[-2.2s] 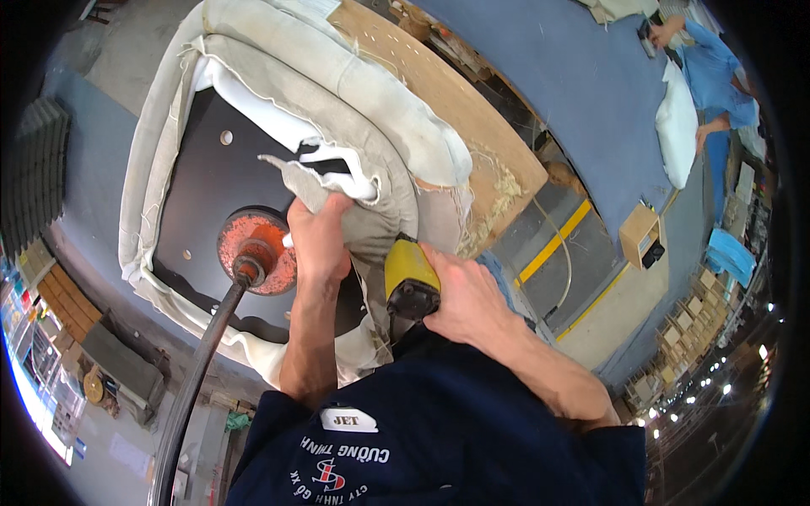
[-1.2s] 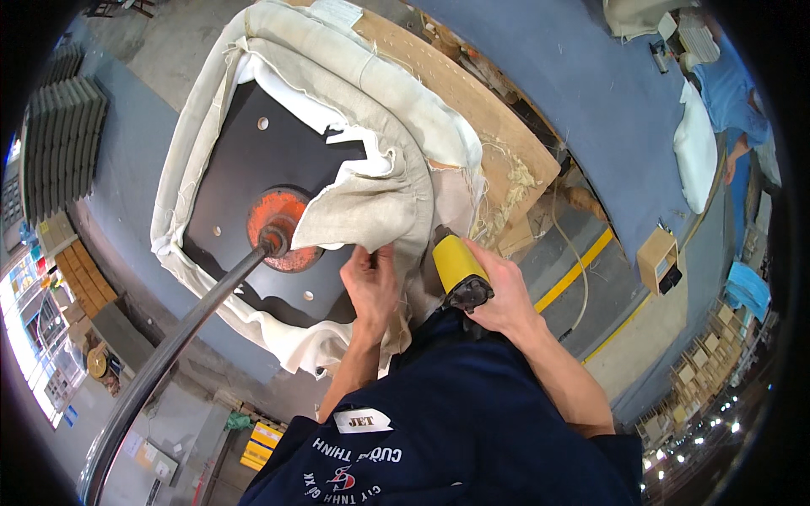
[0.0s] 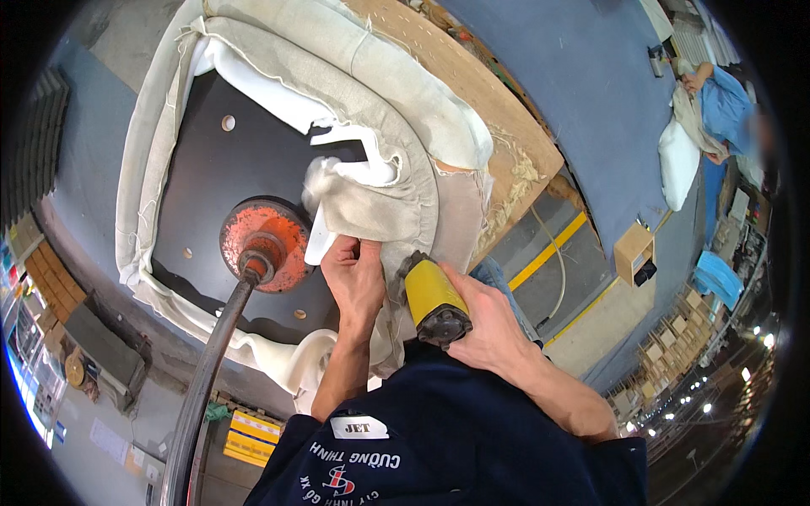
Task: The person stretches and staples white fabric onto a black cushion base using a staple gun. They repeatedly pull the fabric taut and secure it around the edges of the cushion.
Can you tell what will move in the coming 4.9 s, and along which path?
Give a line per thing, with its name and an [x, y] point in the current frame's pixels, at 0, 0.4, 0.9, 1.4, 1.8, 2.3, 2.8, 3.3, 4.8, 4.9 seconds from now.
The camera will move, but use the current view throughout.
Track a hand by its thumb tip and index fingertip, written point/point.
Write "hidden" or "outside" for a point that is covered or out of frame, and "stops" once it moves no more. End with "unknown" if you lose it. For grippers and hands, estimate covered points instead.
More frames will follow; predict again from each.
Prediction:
yellow pneumatic staple gun: [434, 299] [423, 289] [469, 284] [464, 282] [430, 275] [423, 289] [421, 284] [467, 172] [423, 313] [409, 312]
black cushion base with off-white fabric cover: [301, 196] [303, 189] [304, 197] [300, 199] [297, 193] [300, 194] [297, 196] [322, 269] [305, 214] [303, 207]
left hand: [372, 227]/[378, 226] [375, 212]/[381, 210] [398, 256]/[375, 247] [384, 236]/[378, 238] [386, 224]/[380, 213] [387, 219]/[384, 204] [388, 202]/[383, 185] [426, 298]/[412, 291] [356, 285]/[355, 259] [345, 284]/[343, 253]
right hand: [434, 322]/[440, 259] [431, 328]/[436, 262] [461, 311]/[467, 249] [463, 302]/[463, 250] [442, 310]/[439, 247] [434, 316]/[433, 253] [437, 311]/[428, 255] [468, 217]/[460, 197] [437, 345]/[433, 277] [428, 341]/[423, 275]

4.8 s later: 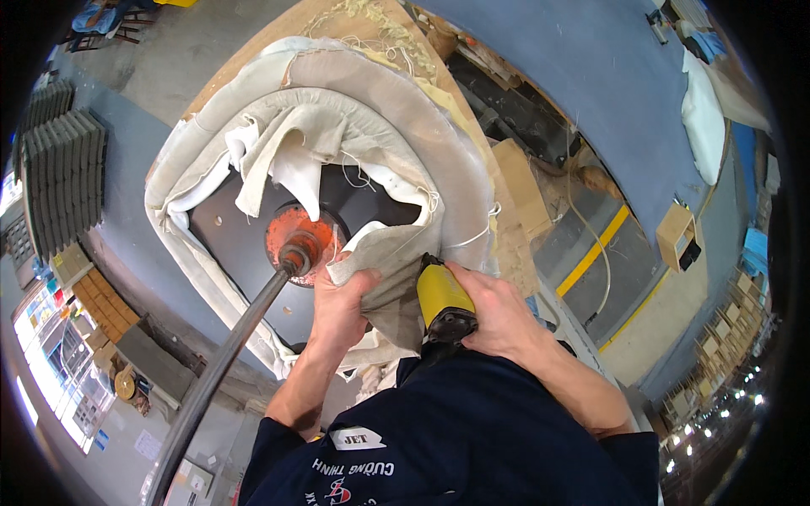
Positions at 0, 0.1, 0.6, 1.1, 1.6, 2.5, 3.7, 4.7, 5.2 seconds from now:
yellow pneumatic staple gun: [444, 299] [431, 298] [475, 264] [486, 236] [467, 244] [456, 248] [474, 221] [455, 220] [454, 214]
black cushion base with off-white fabric cover: [327, 215] [326, 211] [321, 221] [313, 282] [317, 260] [315, 264] [311, 244] [318, 245] [320, 242]
left hand: [376, 273]/[374, 250] [367, 274]/[365, 247] [355, 259]/[344, 248] [385, 236]/[341, 234] [389, 204]/[377, 227] [384, 229]/[371, 246] [388, 255]/[375, 268] [414, 217]/[401, 229] [414, 219]/[405, 225]
right hand: [461, 330]/[450, 262] [451, 326]/[442, 262] [486, 291]/[477, 241] [491, 266]/[481, 244] [476, 276]/[463, 260] [463, 278]/[462, 263] [479, 252]/[481, 238] [471, 251]/[476, 231] [470, 238]/[474, 220]

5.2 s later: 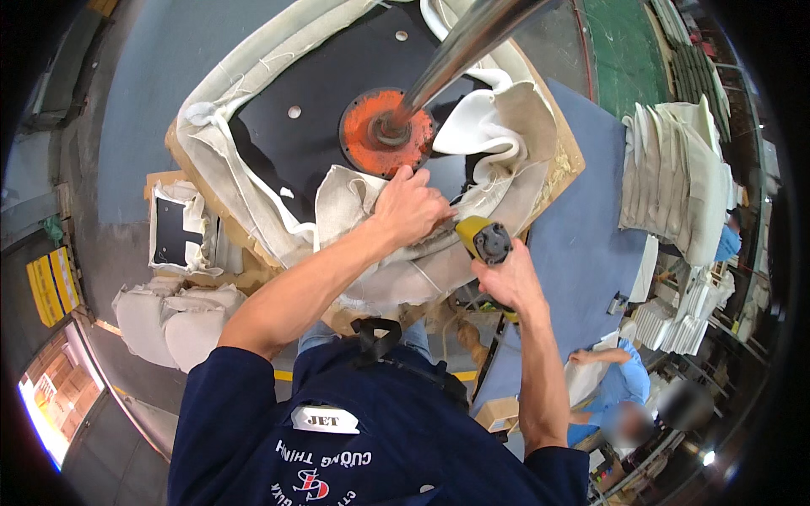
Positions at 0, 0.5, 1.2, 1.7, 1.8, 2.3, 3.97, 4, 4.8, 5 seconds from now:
yellow pneumatic staple gun: [485, 240] [502, 229] [514, 259] [517, 234] [523, 233] [520, 221] [417, 292] [411, 281] [418, 271] [425, 274]
black cushion base with off-white fabric cover: [373, 145] [371, 143] [369, 147] [369, 147] [369, 147] [369, 147] [400, 153] [400, 150] [420, 145] [422, 143]
left hand: [452, 215]/[433, 212] [448, 213]/[433, 213] [462, 227]/[465, 230] unknown
right hand: [479, 261]/[485, 257] [492, 251]/[493, 245] [495, 271]/[494, 255] [501, 250]/[502, 243] [505, 248]/[506, 242] [507, 239]/[510, 239] [405, 318]/[446, 273] [403, 316]/[443, 271] [413, 305]/[442, 264] [420, 293]/[449, 262]

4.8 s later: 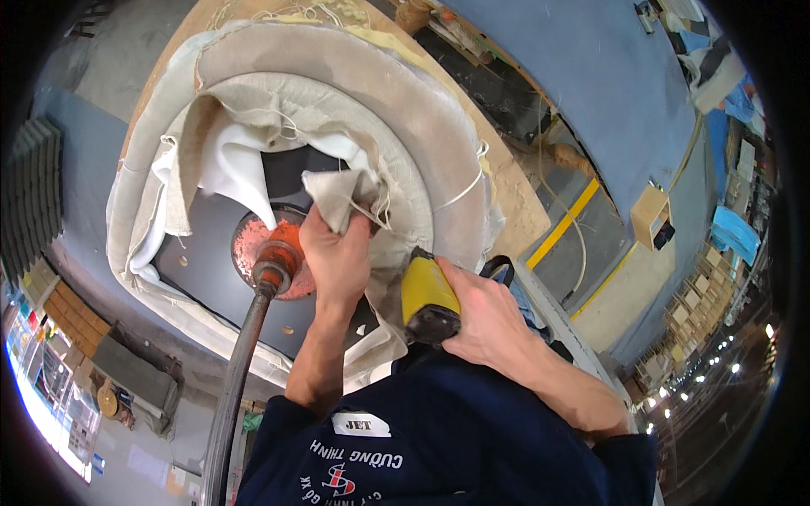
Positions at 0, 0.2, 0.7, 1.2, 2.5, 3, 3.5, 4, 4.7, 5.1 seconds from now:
yellow pneumatic staple gun: [429, 297] [434, 299] [424, 267] [467, 231] [409, 239] [404, 242] [417, 229] [440, 201] [407, 215] [388, 217]
black cushion base with off-white fabric cover: [301, 209] [300, 207] [298, 201] [281, 197] [277, 185] [274, 178] [264, 175] [265, 172] [263, 169] [262, 163]
left hand: [362, 203]/[360, 184] [361, 182]/[358, 159] [341, 133]/[335, 114] [396, 231]/[383, 226] [344, 189]/[355, 196] [344, 166]/[349, 166] [334, 137]/[340, 134] [366, 184]/[356, 190] [360, 161]/[351, 174] [357, 154]/[350, 155]
right hand: [451, 332]/[444, 257] [446, 320]/[446, 255] [446, 300]/[443, 229] [460, 258]/[462, 189] [429, 271]/[422, 201] [419, 269]/[410, 203] [428, 253]/[419, 188] [439, 231]/[425, 170] [422, 242]/[404, 178] [416, 255]/[398, 188]

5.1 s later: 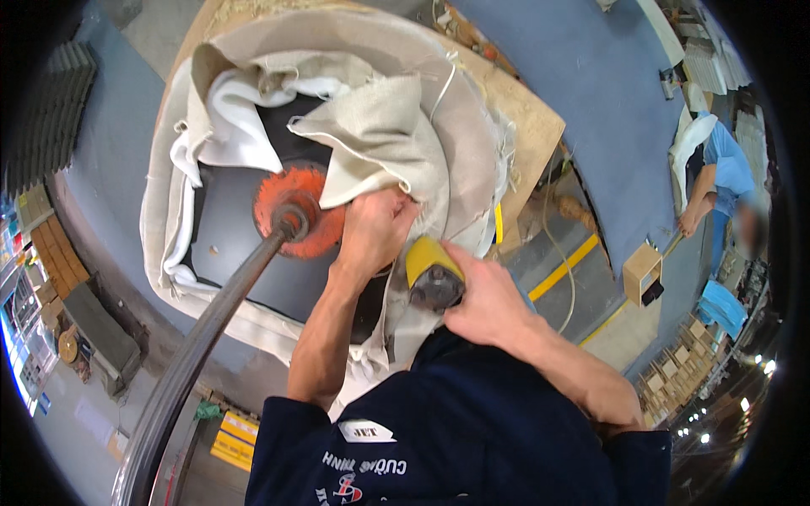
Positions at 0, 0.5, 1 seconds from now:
yellow pneumatic staple gun: [433, 272] [443, 236] [451, 260]
black cushion base with off-white fabric cover: [323, 190] [317, 230] [345, 322]
left hand: [417, 209]/[408, 207] [409, 202]/[397, 190] [468, 313]/[457, 282]
right hand: [451, 310]/[445, 249] [448, 269]/[451, 243] [464, 292]/[468, 278]

